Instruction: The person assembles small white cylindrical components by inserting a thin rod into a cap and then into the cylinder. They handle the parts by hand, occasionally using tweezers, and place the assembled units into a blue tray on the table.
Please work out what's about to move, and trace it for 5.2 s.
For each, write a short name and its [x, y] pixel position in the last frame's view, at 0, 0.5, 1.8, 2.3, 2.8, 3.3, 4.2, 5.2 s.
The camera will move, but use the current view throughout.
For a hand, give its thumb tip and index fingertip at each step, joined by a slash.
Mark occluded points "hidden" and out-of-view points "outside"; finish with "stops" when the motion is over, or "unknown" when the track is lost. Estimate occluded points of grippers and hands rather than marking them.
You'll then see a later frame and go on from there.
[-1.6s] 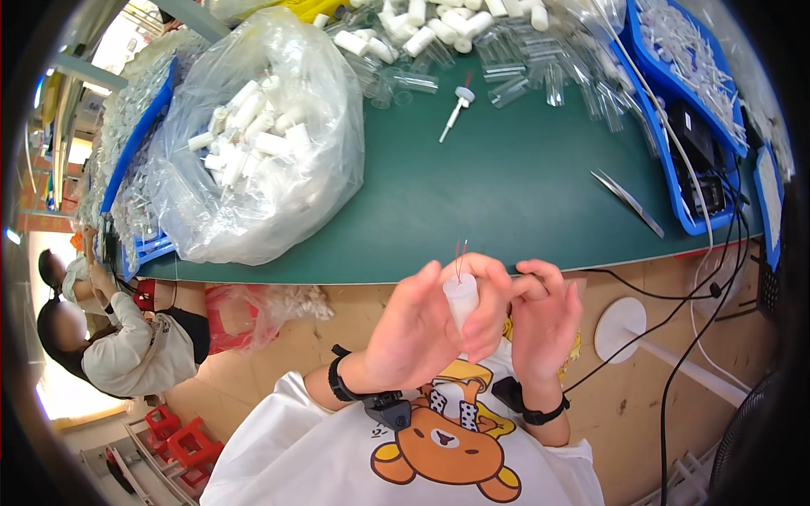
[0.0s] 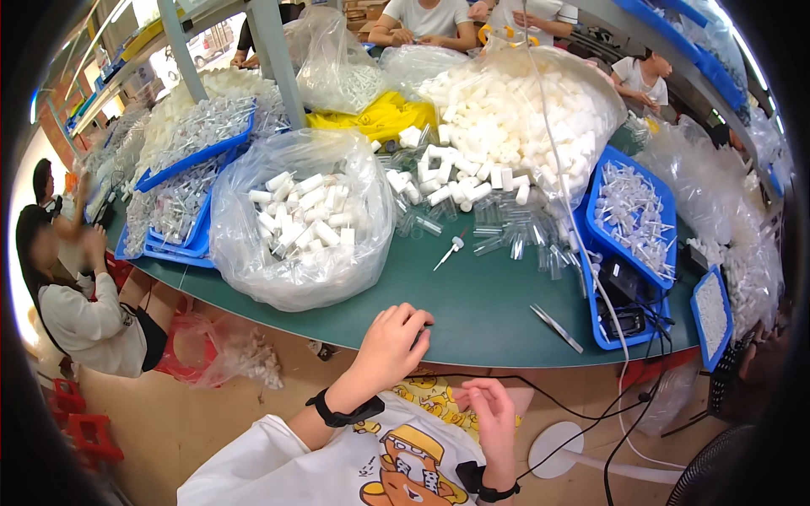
thin white rod with round cap: [451, 250] [450, 254] hidden hidden hidden hidden hidden [490, 419]
white hollow cylinder: hidden hidden hidden hidden hidden hidden [459, 162] [491, 343]
left hand: [427, 332]/[429, 324] [434, 326]/[427, 321] [437, 331]/[427, 329] [438, 331]/[428, 331] [437, 331]/[428, 331] [437, 329]/[428, 327] [495, 335]/[505, 311] [478, 304]/[473, 281]
right hand: [474, 389]/[466, 385] [453, 254]/[472, 253] [457, 166]/[467, 168] [475, 128]/[489, 132] [453, 170]/[468, 172] [447, 178]/[459, 182] [463, 159]/[458, 163] [481, 427]/[482, 407]

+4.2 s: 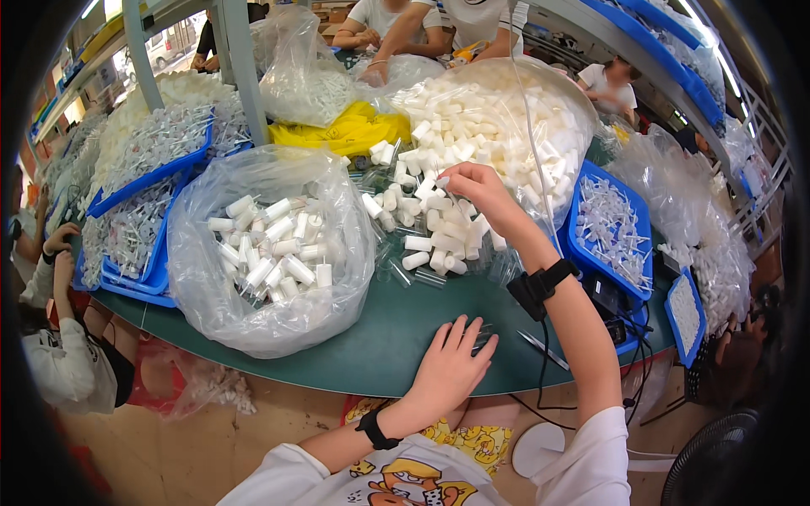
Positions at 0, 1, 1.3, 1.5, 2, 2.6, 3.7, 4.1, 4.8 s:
thin white rod with round cap: hidden [505, 459] [512, 451] [491, 461] [519, 422] [511, 408] [504, 408] [488, 411] [475, 404]
white hollow cylinder: [443, 182] [500, 387] [497, 398] [478, 399] [470, 389] [475, 405] [478, 405] [472, 402] [470, 417]
left hand: [485, 362]/[494, 337] [469, 335]/[464, 312] [426, 362]/[428, 350] [457, 397]/[467, 381] [466, 402]/[472, 379] [469, 412]/[473, 387] [475, 416]/[475, 389] [469, 416]/[470, 393] [466, 415]/[469, 398]
right hand: [448, 180]/[442, 183] [498, 466]/[496, 448] [507, 458]/[501, 443] [488, 463]/[485, 450] [509, 425]/[513, 412] [502, 415]/[517, 389] [503, 413]/[511, 390] [480, 419]/[489, 395] [469, 416]/[478, 396]

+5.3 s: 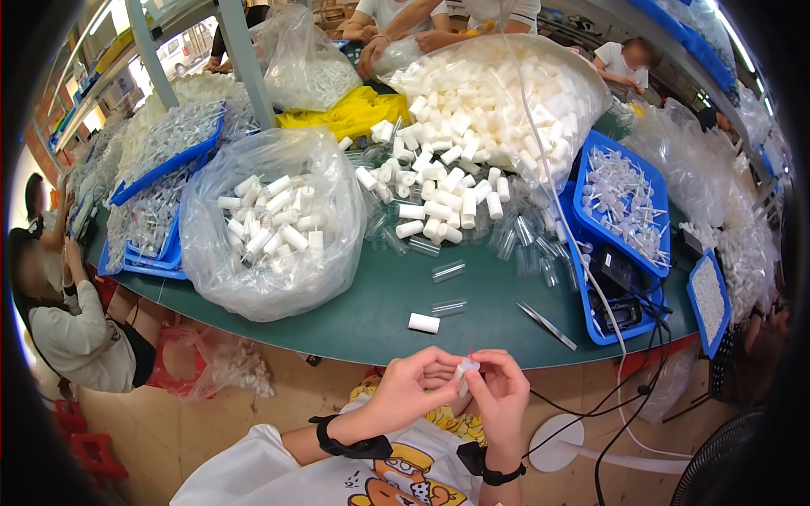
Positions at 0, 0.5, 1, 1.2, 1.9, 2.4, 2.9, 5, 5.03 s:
thin white rod with round cap: [467, 368] [464, 336] [463, 336] [462, 338] [460, 339] [462, 339] [456, 333] [491, 315] [491, 315]
white hollow cylinder: [462, 381] [451, 344] [450, 342] [449, 343] [447, 343] [448, 344] [443, 338] [481, 313] [481, 313]
left hand: [458, 383]/[460, 363] [458, 353]/[452, 336] [457, 349]/[453, 337] [453, 348]/[452, 342] [451, 346]/[454, 343] [453, 348]/[453, 344] [444, 343]/[446, 335] [566, 212]/[559, 208] [566, 208]/[559, 203]
right hand: [465, 374]/[474, 357] [461, 345]/[471, 331] [470, 342]/[473, 326] [468, 344]/[468, 328] [463, 345]/[465, 329] [467, 345]/[468, 332] [458, 343]/[460, 327] [617, 221]/[608, 230] [621, 220]/[611, 230]

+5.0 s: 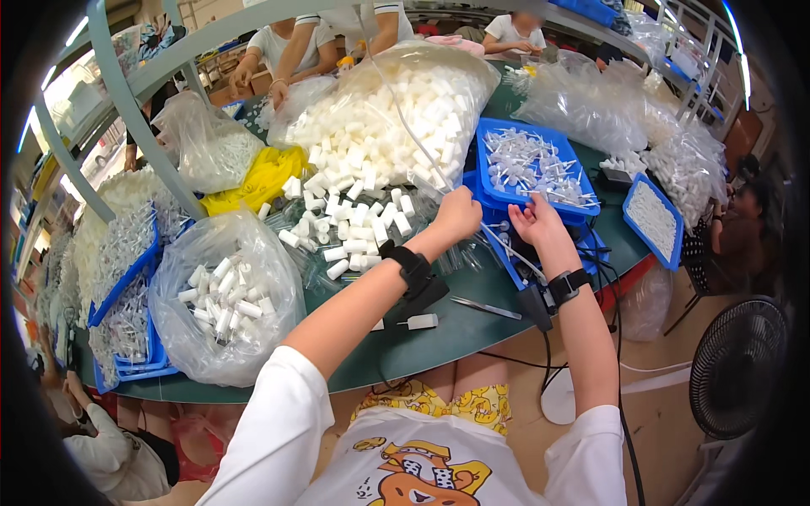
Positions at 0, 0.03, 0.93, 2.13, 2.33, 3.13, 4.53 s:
blue tray of capped rods: [535, 166] [539, 166] [553, 164] [608, 176] [581, 178] [550, 199] [542, 200]
blue tray of white discs: [473, 185] [478, 185] [494, 173] [396, 195] [347, 160] [277, 126] [281, 78]
left hand: [478, 205]/[473, 202] [478, 201]/[472, 198] [500, 189]/[494, 185] [271, 239]/[278, 232] [231, 215]/[239, 208] [223, 181]/[224, 183] [358, 366]/[360, 354]
right hand: [533, 193]/[528, 203] [537, 191]/[531, 202] [566, 201]/[559, 194] [625, 213]/[617, 205] [604, 217]/[595, 208] [565, 240]/[557, 229] [572, 262]/[553, 263]

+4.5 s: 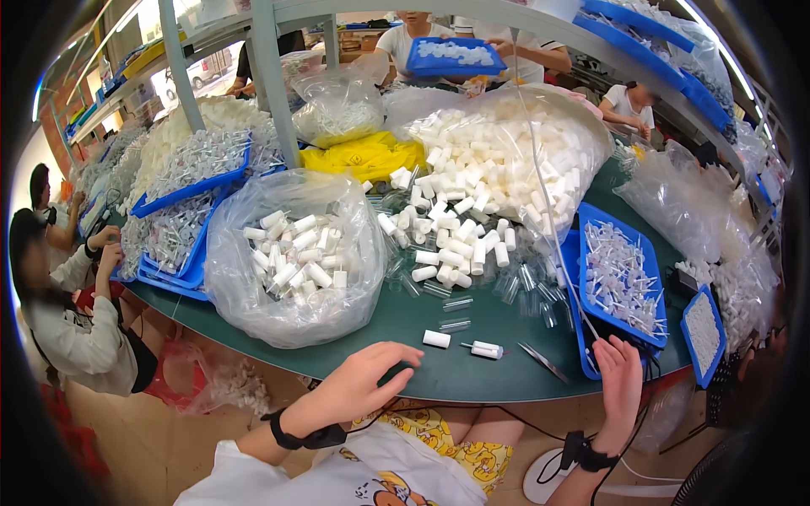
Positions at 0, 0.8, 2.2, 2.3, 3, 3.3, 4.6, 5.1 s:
thin white rod with round cap: [494, 352] [494, 352] [488, 329] [489, 330] [489, 331] [489, 332] [487, 329] [505, 331]
white hollow cylinder: [485, 350] [485, 350] [496, 333] [495, 333] [496, 335] [497, 335] [493, 332] [505, 331]
left hand: [408, 375]/[415, 363] [434, 367]/[438, 342] [443, 358]/[446, 337] [443, 357]/[444, 337] [443, 356]/[442, 338] [441, 356]/[439, 339] [436, 351]/[436, 335] [434, 348]/[430, 330]
right hand: [631, 342]/[613, 338] [442, 368]/[445, 352] [496, 345]/[498, 326] [497, 346]/[498, 327] [497, 350]/[503, 329] [498, 350]/[503, 329] [498, 348]/[500, 330] [499, 349]/[515, 318]

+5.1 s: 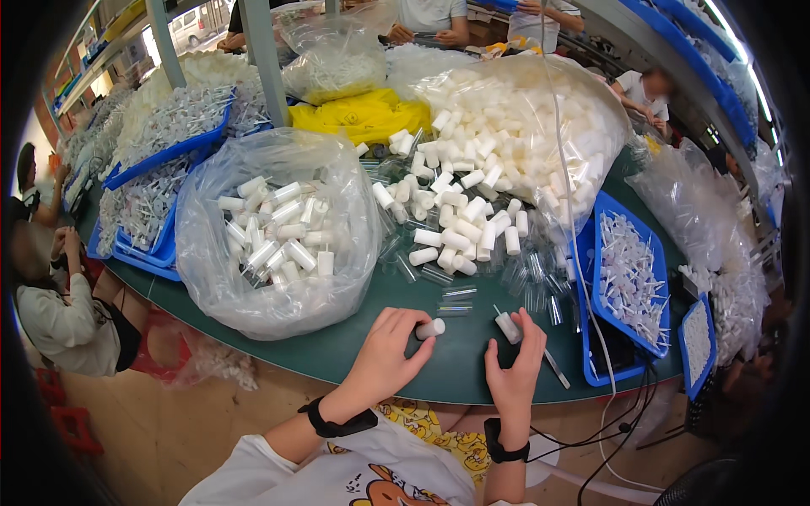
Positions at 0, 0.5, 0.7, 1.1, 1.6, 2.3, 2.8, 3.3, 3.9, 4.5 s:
thin white rod with round cap: [508, 326] [505, 322] [504, 325] [507, 325] [504, 314] [441, 397] [469, 402] [461, 409] [454, 405] [456, 424]
white hollow cylinder: [508, 326] [507, 324] [504, 326] [508, 326] [509, 318] [440, 397] [465, 401] [451, 405] [442, 403] [445, 420]
left hand: [429, 341]/[426, 322] [433, 344]/[433, 316] [432, 346]/[434, 316] [449, 357]/[456, 331] [454, 366]/[459, 343] [429, 345]/[455, 341] [414, 362]/[426, 354] [445, 419]/[448, 387] [444, 421]/[438, 388] [445, 436]/[444, 407]
right hand: [499, 343]/[520, 312] [496, 337]/[515, 317] [495, 336]/[513, 318] [502, 331]/[514, 318] [508, 323]/[516, 311] [432, 407]/[441, 388] [447, 407]/[469, 387] [445, 422]/[473, 396] [454, 420]/[482, 406] [437, 446]/[469, 417]

